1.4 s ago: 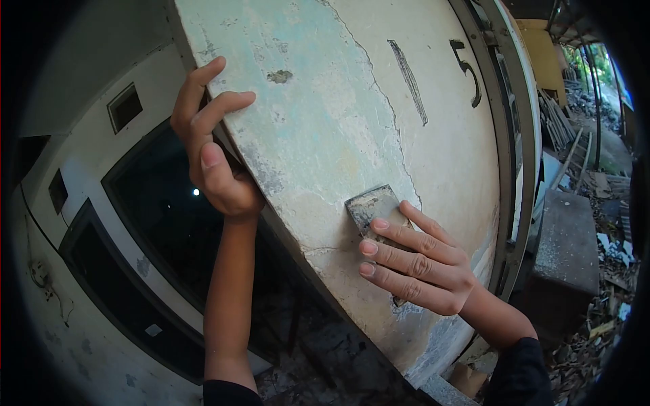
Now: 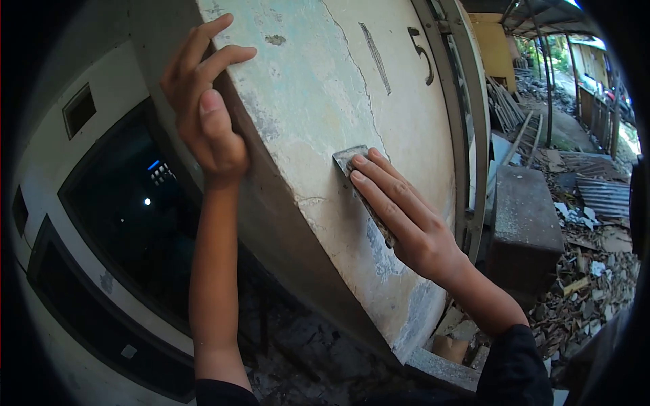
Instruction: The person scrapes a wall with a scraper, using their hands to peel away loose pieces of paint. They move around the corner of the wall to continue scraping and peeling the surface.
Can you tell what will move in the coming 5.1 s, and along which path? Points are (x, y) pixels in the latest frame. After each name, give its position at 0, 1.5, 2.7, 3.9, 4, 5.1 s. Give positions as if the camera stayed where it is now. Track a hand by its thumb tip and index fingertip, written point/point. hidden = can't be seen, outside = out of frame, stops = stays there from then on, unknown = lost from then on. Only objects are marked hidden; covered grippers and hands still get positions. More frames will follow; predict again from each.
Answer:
flat metal scraper: (361, 183) (467, 379) (322, 258) (261, 222) stops
left hand: (211, 95)/(251, 51) outside (306, 319)/(312, 315) (212, 235)/(214, 236) (190, 201)/(192, 197) (186, 143)/(175, 128)
right hand: (375, 211)/(355, 171) (478, 362)/(483, 345) (330, 280)/(310, 262) (275, 242)/(243, 207) (273, 239)/(241, 204) (270, 234)/(235, 197)

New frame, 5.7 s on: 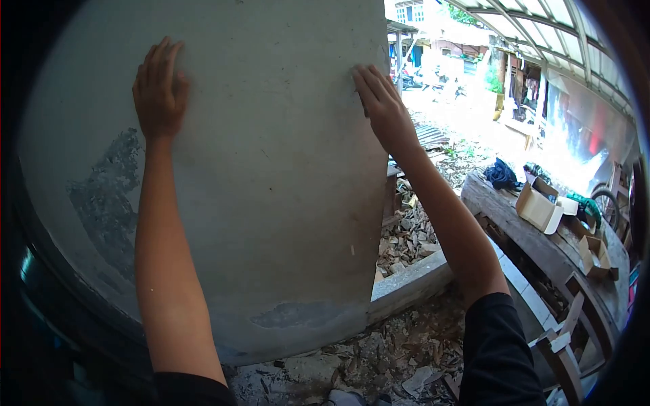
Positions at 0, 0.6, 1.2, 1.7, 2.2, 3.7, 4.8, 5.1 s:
flat metal scraper: (363, 93) (364, 103) (361, 108) (368, 119) (354, 87) (353, 88) (360, 110) (320, 64)
right hand: (368, 100)/(359, 71) (366, 110)/(357, 83) (365, 112)/(353, 83) (372, 123)/(356, 98) (361, 90)/(342, 66) (360, 91)/(340, 70) (368, 117)/(346, 92) (327, 72)/(308, 45)

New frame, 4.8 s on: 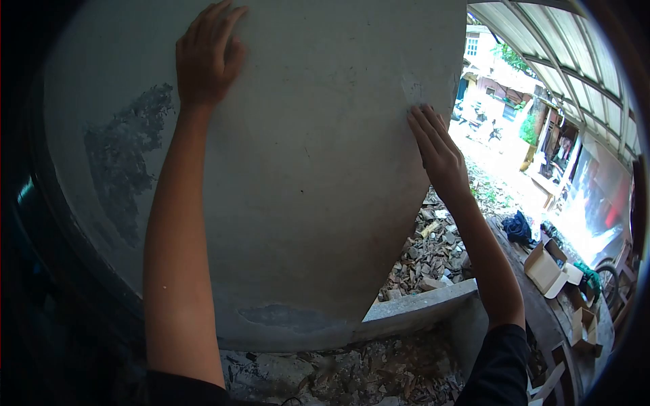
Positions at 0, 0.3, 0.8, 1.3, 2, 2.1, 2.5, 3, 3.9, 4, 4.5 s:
flat metal scraper: (419, 136) (394, 75) (413, 114) (419, 116) (423, 137) (426, 145) (417, 120) (413, 122) (411, 117) stops
right hand: (424, 145)/(412, 112) (397, 86)/(388, 51) (419, 119)/(405, 90) (427, 120)/(411, 91) (431, 142)/(415, 114) (433, 148)/(418, 121) (425, 126)/(408, 99) (420, 126)/(404, 98) (417, 122)/(402, 95) (415, 116)/(399, 88) (422, 118)/(403, 89)

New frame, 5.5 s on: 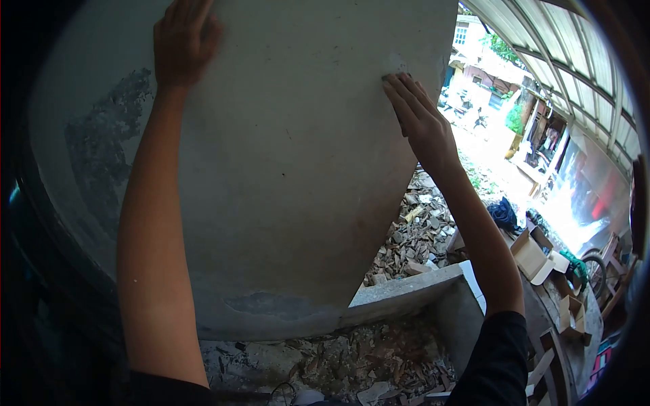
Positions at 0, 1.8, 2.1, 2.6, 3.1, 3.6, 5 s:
flat metal scraper: (398, 110) hidden (383, 319) (405, 127) (401, 125) (397, 100) (394, 89)
right hand: (405, 118)/(389, 86) outside (387, 332)/(385, 316) (402, 155)/(407, 120) (399, 144)/(398, 110) (394, 128)/(396, 93) (397, 108)/(394, 74)

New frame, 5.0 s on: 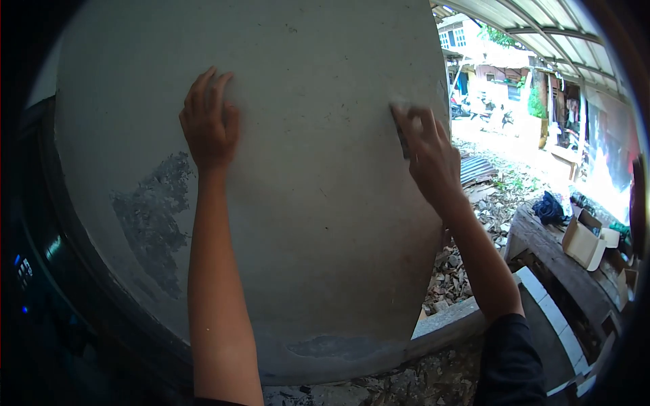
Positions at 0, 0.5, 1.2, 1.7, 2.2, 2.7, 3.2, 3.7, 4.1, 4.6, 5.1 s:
flat metal scraper: (402, 130) (447, 299) (469, 194) (423, 131) (435, 126) (437, 130) (422, 132) (434, 124) (431, 124) (416, 137) (428, 139)
right hand: (411, 146)/(398, 116) (456, 300)/(452, 283) (477, 168)/(474, 163) (428, 94)/(431, 104) (453, 86)/(442, 99) (450, 100)/(444, 112) (440, 99)/(434, 114) (453, 90)/(440, 104) (448, 92)/(439, 104) (426, 101)/(425, 114) (443, 102)/(436, 115)

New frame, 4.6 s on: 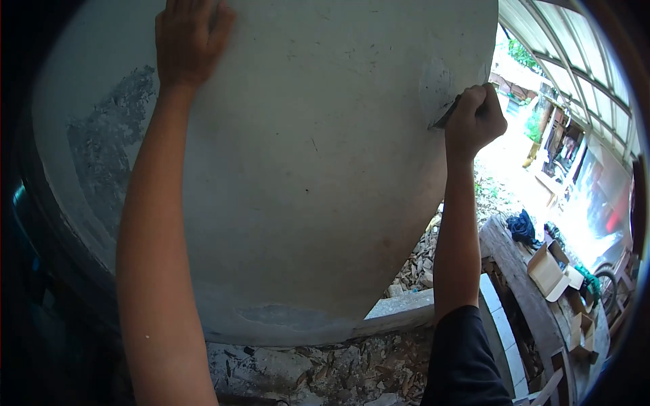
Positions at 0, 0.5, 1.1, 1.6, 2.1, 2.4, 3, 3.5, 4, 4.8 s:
flat metal scraper: (448, 114) (462, 120) (446, 112) (446, 101) (475, 97) (458, 108) (449, 120) (481, 205) (390, 337) (482, 146)
right hand: (473, 79)/(465, 92) (494, 88)/(479, 98) (481, 78)/(468, 93) (475, 62)/(468, 73) (518, 69)/(494, 72) (488, 73)/(472, 80) (482, 92)/(467, 101) (484, 194)/(470, 206) (399, 326)/(394, 343) (537, 122)/(506, 144)

